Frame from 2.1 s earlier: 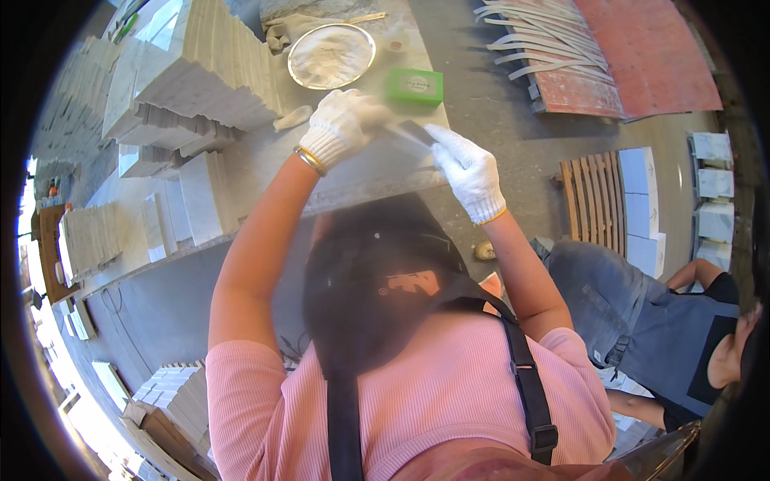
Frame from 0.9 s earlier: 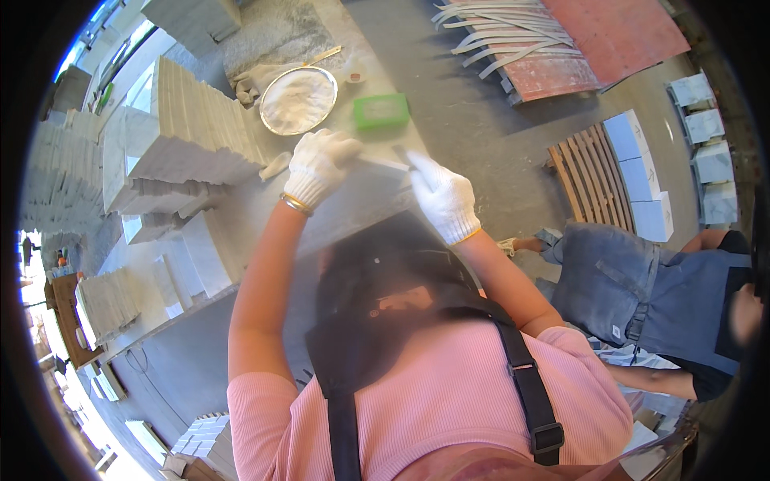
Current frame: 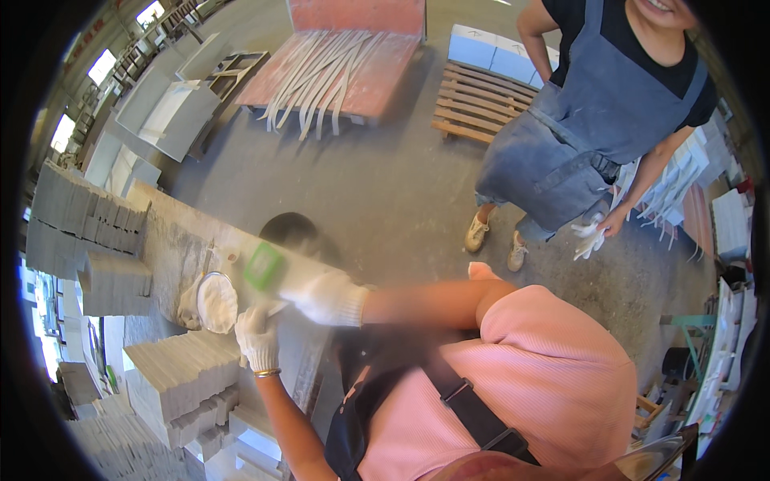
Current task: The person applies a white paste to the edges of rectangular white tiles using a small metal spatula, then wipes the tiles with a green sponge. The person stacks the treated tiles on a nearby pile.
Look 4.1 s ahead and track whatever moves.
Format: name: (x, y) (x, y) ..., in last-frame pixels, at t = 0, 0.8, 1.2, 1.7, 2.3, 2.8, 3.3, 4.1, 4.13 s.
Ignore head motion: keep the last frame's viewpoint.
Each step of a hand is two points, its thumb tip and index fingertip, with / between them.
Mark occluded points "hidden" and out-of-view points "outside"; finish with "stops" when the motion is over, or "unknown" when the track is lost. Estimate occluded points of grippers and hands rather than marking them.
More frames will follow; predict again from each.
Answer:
small metal spatula: (282, 296) (316, 228) (344, 265) (320, 277) (318, 290) (309, 287) (311, 281) (333, 255) (342, 248)
rectangular white marble tile: (277, 309) (293, 316) (307, 299) (314, 298) (310, 305) (298, 303) (296, 300) (313, 288) (315, 283)
left hand: (277, 319)/(269, 310) (289, 334)/(281, 317) (323, 315)/(292, 300) (329, 311)/(296, 293) (318, 312)/(288, 297) (313, 314)/(282, 296) (308, 314)/(279, 295) (326, 302)/(292, 289) (329, 300)/(293, 285)
right hand: (295, 299)/(278, 288) (337, 246)/(324, 238) (358, 263)/(353, 260) (333, 275)/(321, 269) (324, 293)/(312, 291) (313, 290)/(304, 289) (317, 286)/(306, 283) (348, 266)/(336, 258) (357, 255)/(345, 245)

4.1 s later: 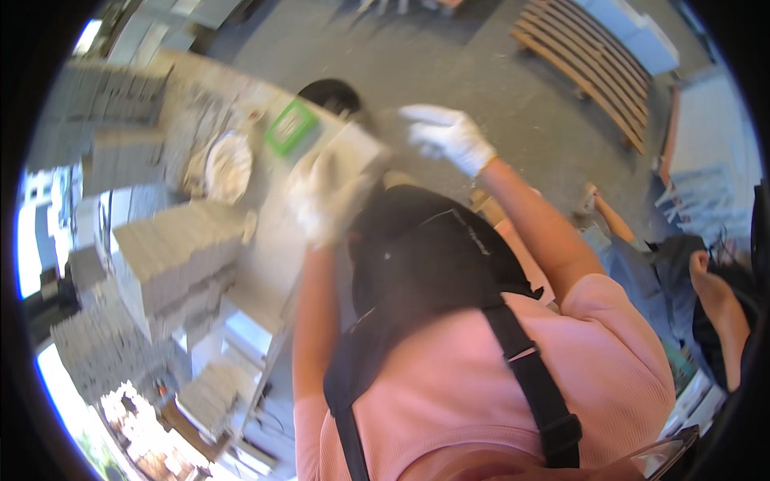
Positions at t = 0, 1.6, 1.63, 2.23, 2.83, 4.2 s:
small metal spatula: (391, 123) (371, 128) (378, 133) (381, 130) (377, 129) (345, 138)
rectangular white marble tile: (349, 156) (357, 151) (358, 150) (359, 148) (357, 147) (331, 248)
left hand: (361, 179)/(323, 155) (373, 174)/(339, 145) (373, 174)/(339, 146) (376, 175)/(342, 146) (377, 171)/(342, 145) (316, 244)/(325, 234)
right hand: (408, 135)/(396, 121) (388, 133)/(370, 127) (390, 136)/(372, 130) (396, 134)/(379, 128) (394, 134)/(379, 127) (367, 144)/(354, 127)

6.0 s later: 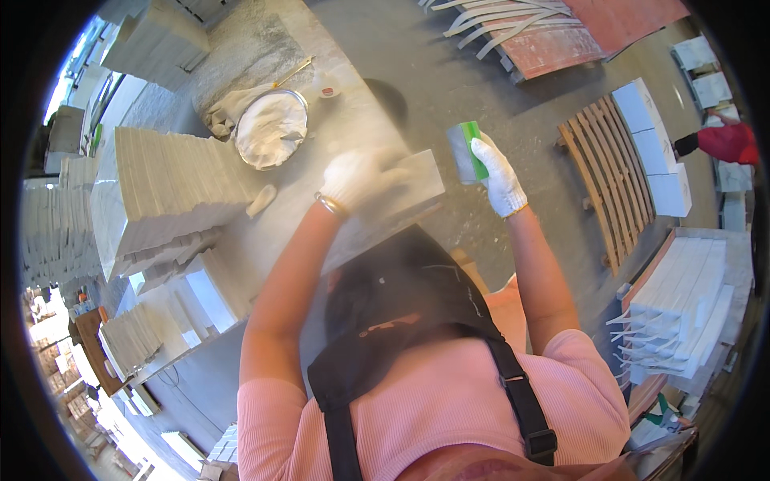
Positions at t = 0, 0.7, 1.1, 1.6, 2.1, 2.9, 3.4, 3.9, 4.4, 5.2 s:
green sponge block: (469, 152) (448, 158) (451, 164) (448, 166) (436, 145) (436, 154) (450, 165) (445, 157) (447, 157) (459, 168)
left hand: (406, 178)/(400, 159) (413, 210)/(405, 167) (413, 207)/(406, 166) (414, 207)/(406, 166) (411, 206)/(400, 163) (410, 204)/(397, 161) (411, 205)/(402, 163) (412, 205)/(405, 162) (410, 204)/(403, 163) (400, 193)/(393, 153)
right hand: (475, 143)/(465, 131) (446, 153)/(451, 129) (443, 160)/(454, 131) (442, 167)/(455, 132) (430, 156)/(447, 124) (427, 162)/(445, 127) (448, 157)/(450, 131) (440, 154)/(449, 130) (442, 147)/(444, 130) (461, 159)/(447, 140)

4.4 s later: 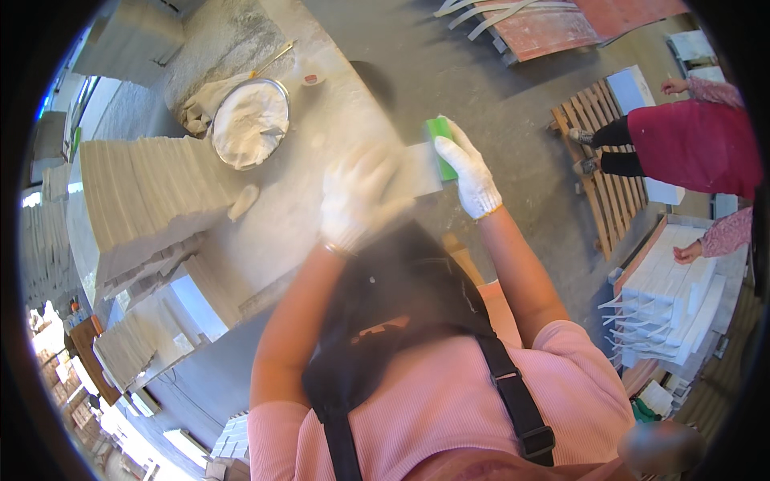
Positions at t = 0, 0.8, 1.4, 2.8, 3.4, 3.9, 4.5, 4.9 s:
green sponge block: (443, 148) (455, 159) (448, 178) (436, 167) (434, 166) (447, 138) (394, 116) (329, 133)
rectangular white marble tile: (403, 173) (399, 176) (402, 180) (401, 177) (400, 177) (398, 179) (370, 195) (351, 222)
left hand: (404, 200)/(395, 155) (392, 187)/(384, 144) (406, 201)/(387, 141) (403, 200)/(385, 140) (403, 199)/(383, 140) (397, 207)/(393, 139) (379, 218)/(357, 173) (367, 247)/(323, 203)
right hand: (438, 138)/(438, 118) (459, 150)/(442, 128) (442, 184)/(438, 143) (433, 173)/(430, 135) (427, 175)/(429, 133) (447, 134)/(444, 110) (386, 108)/(388, 76) (348, 164)/(347, 100)

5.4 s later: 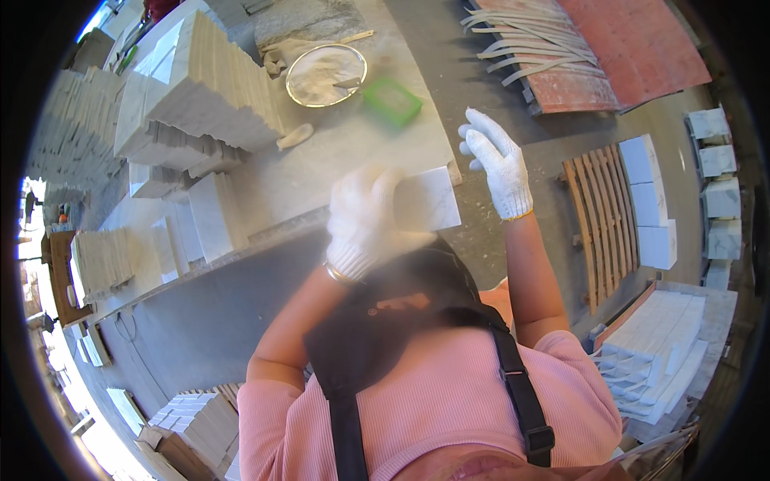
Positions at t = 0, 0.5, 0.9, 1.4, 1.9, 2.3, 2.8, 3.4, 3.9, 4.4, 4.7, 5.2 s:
rectangular white marble tile: (417, 202) (420, 222) (410, 233) (385, 223) (373, 216) (385, 227) (386, 226) (377, 196) (374, 199) (375, 218) (376, 211) (361, 172)
left hand: (419, 233)/(401, 170) (426, 252)/(402, 188) (422, 265)/(394, 199) (400, 249)/(367, 197) (378, 237)/(369, 208) (380, 234)/(373, 213) (378, 227)/(383, 211) (343, 195)/(363, 183) (345, 202)/(362, 192) (351, 210)/(366, 211) (344, 208)/(361, 204) (332, 180)/(348, 166)
right hand: (471, 133)/(468, 115) (455, 185)/(438, 163) (433, 222)/(412, 192) (415, 218)/(395, 196) (383, 200)/(384, 171) (434, 119)/(429, 107) (405, 142)/(392, 135) (411, 159)/(392, 168) (404, 207)/(393, 191) (394, 161)/(388, 150) (422, 117)/(404, 124) (401, 214)/(395, 180)

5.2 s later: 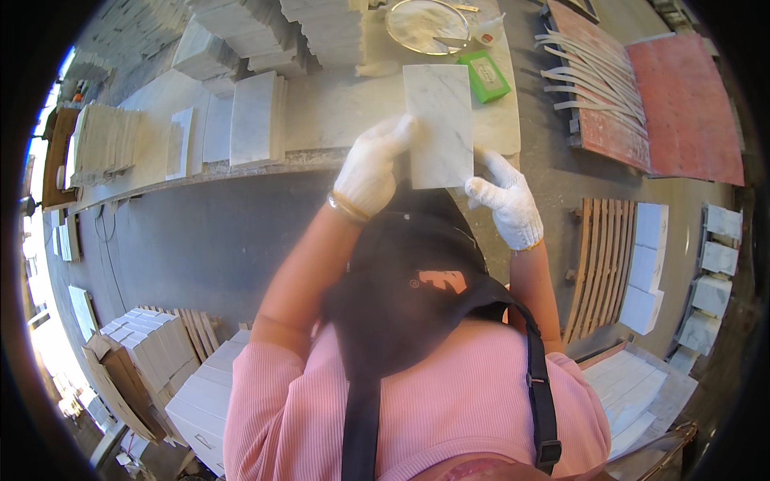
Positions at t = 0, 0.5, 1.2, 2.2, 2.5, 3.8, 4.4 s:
rectangular white marble tile: (439, 126) (421, 124) (255, 113) stops
left hand: (410, 122)/(426, 117) (393, 118)/(413, 118) (245, 106)/(237, 100) (290, 146)/(241, 111) (299, 148)/(248, 117) (272, 120)/(278, 143) (274, 116)/(272, 147)
right hand: (466, 181)/(462, 148) (485, 178)/(485, 138) (482, 160)/(481, 127) (438, 156)/(428, 140) (442, 157)/(433, 152) (353, 94)/(338, 80) (332, 96)/(325, 82)

